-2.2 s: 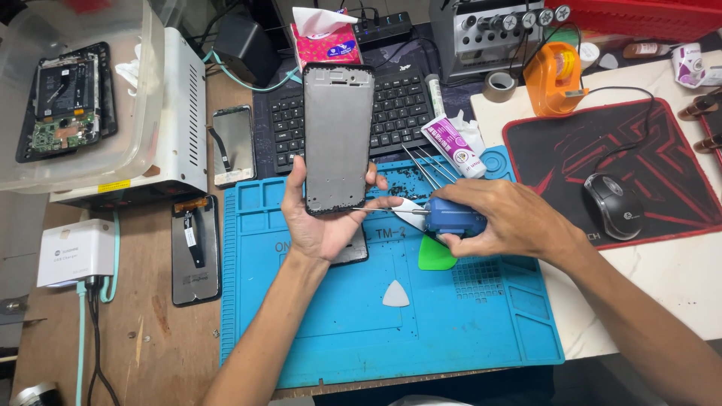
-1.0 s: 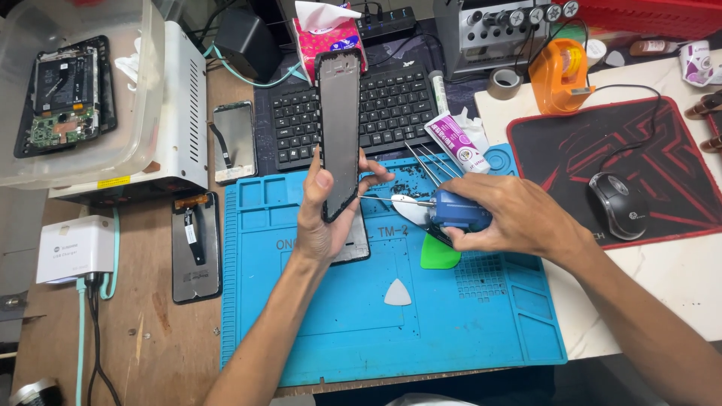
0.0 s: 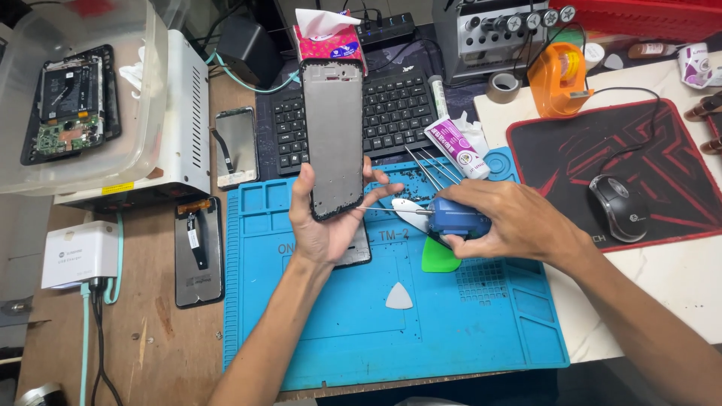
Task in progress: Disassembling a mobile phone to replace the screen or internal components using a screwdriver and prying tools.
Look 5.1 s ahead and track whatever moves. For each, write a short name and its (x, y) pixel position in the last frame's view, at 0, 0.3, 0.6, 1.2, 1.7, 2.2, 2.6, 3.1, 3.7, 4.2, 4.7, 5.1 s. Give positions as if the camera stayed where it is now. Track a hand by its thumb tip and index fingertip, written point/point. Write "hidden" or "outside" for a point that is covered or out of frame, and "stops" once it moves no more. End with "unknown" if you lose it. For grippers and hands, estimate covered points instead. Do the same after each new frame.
silver phone midframe with black rim: (334, 139) (334, 138) (336, 139) (342, 141) (345, 141) (311, 141) (295, 151) (294, 154) stops
left hand: (304, 165)/(355, 149) (295, 161)/(354, 139) (295, 159)/(357, 140) (300, 161)/(363, 141) (303, 161)/(366, 142) (327, 189)/(310, 124) (342, 171)/(318, 118) (341, 168)/(332, 132) (340, 168)/(314, 121) (333, 160)/(329, 128) stops
right hand: (446, 243)/(440, 204) (445, 245)/(440, 205) (446, 245)/(440, 205) (447, 246)/(441, 205) (444, 246)/(438, 206) (441, 233)/(439, 192) (440, 228)/(442, 188) (441, 232)/(441, 193) stops

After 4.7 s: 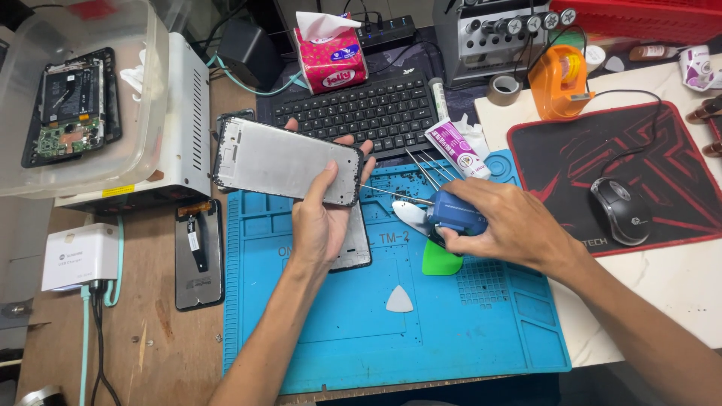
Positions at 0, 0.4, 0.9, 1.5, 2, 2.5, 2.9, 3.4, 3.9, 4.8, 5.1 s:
silver phone midframe with black rim: (288, 161) (291, 159) (292, 159) (293, 159) (294, 162) (298, 162) (289, 148) (264, 238) (278, 245) stops
blue electric rotary tool: (455, 214) (456, 216) (456, 217) (456, 218) (456, 217) (452, 217) (439, 211) (405, 233) (416, 260) stops
left hand: (332, 160)/(332, 128) (335, 160)/(334, 131) (335, 160)/(334, 129) (335, 160)/(334, 130) (337, 163)/(309, 124) (336, 161)/(308, 121) (306, 137)/(303, 134) (268, 216)/(255, 211) (286, 229)/(252, 221) (452, 199)/(439, 196) (452, 202)/(438, 196)
right hand: (439, 233)/(440, 195) (440, 235)/(443, 199) (440, 237)/(443, 200) (439, 239)/(442, 202) (439, 237)/(443, 201) (437, 237)/(438, 199) (418, 220)/(424, 175) (378, 227)/(397, 193) (388, 227)/(402, 187) (593, 217)/(605, 187) (591, 220)/(600, 190)

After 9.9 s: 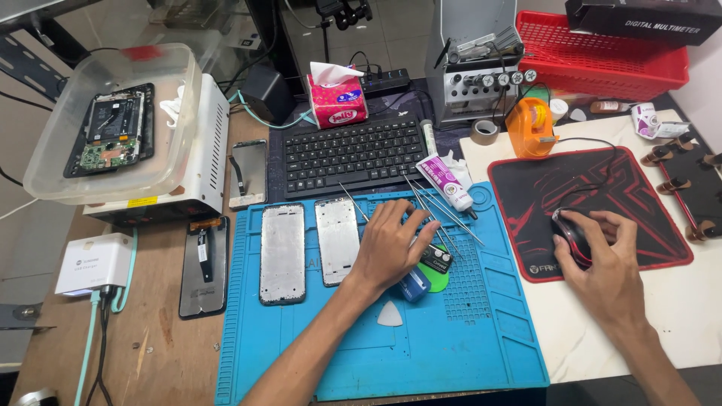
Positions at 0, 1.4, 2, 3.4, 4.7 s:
black wired computer mouse: (575, 237) (570, 232) (570, 233) (564, 227) (564, 227)
left hand: (436, 226)/(426, 221) (436, 227)/(426, 221) (433, 225)/(428, 218) (327, 171)/(325, 164) (332, 170)/(324, 161)
right hand: (560, 244)/(564, 215) (556, 245)/(560, 214) (558, 244)/(561, 214) (389, 150)/(370, 142) (380, 153)/(353, 145)

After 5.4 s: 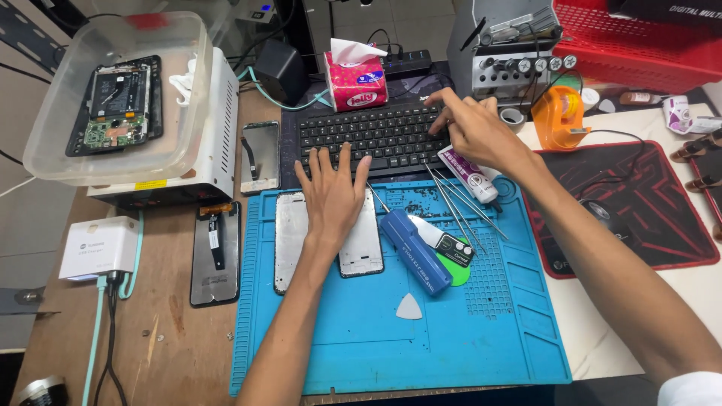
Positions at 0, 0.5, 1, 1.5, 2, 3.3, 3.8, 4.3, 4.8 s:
black wired computer mouse: (599, 218) (599, 218) (604, 222) (608, 230) stops
left hand: (368, 161)/(347, 149) (372, 162)/(349, 148) (414, 186)/(401, 155) (431, 199)/(422, 175) (430, 199)/(421, 173) (415, 190)/(406, 169) stops
right hand: (457, 127)/(428, 107) (461, 137)/(440, 108) (577, 202)/(587, 179) (582, 235)/(601, 200) (582, 232)/(590, 207) (582, 231)/(606, 207) (583, 231)/(598, 204) (582, 233)/(593, 207) (584, 231)/(589, 209)

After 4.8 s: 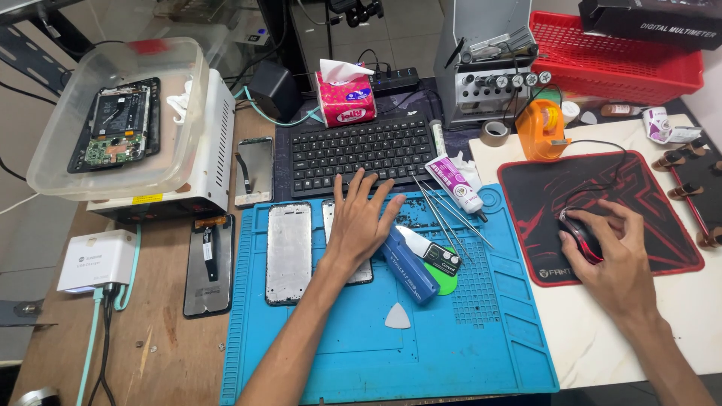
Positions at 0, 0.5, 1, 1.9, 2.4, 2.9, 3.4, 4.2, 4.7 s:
right hand: (566, 239)/(570, 217) (565, 240)/(570, 217) (565, 241)/(571, 216) (566, 238)/(585, 208) (569, 235)/(593, 219) (568, 236)/(594, 219) (569, 236)/(593, 220) (566, 240)/(586, 217) (566, 239)/(572, 220)

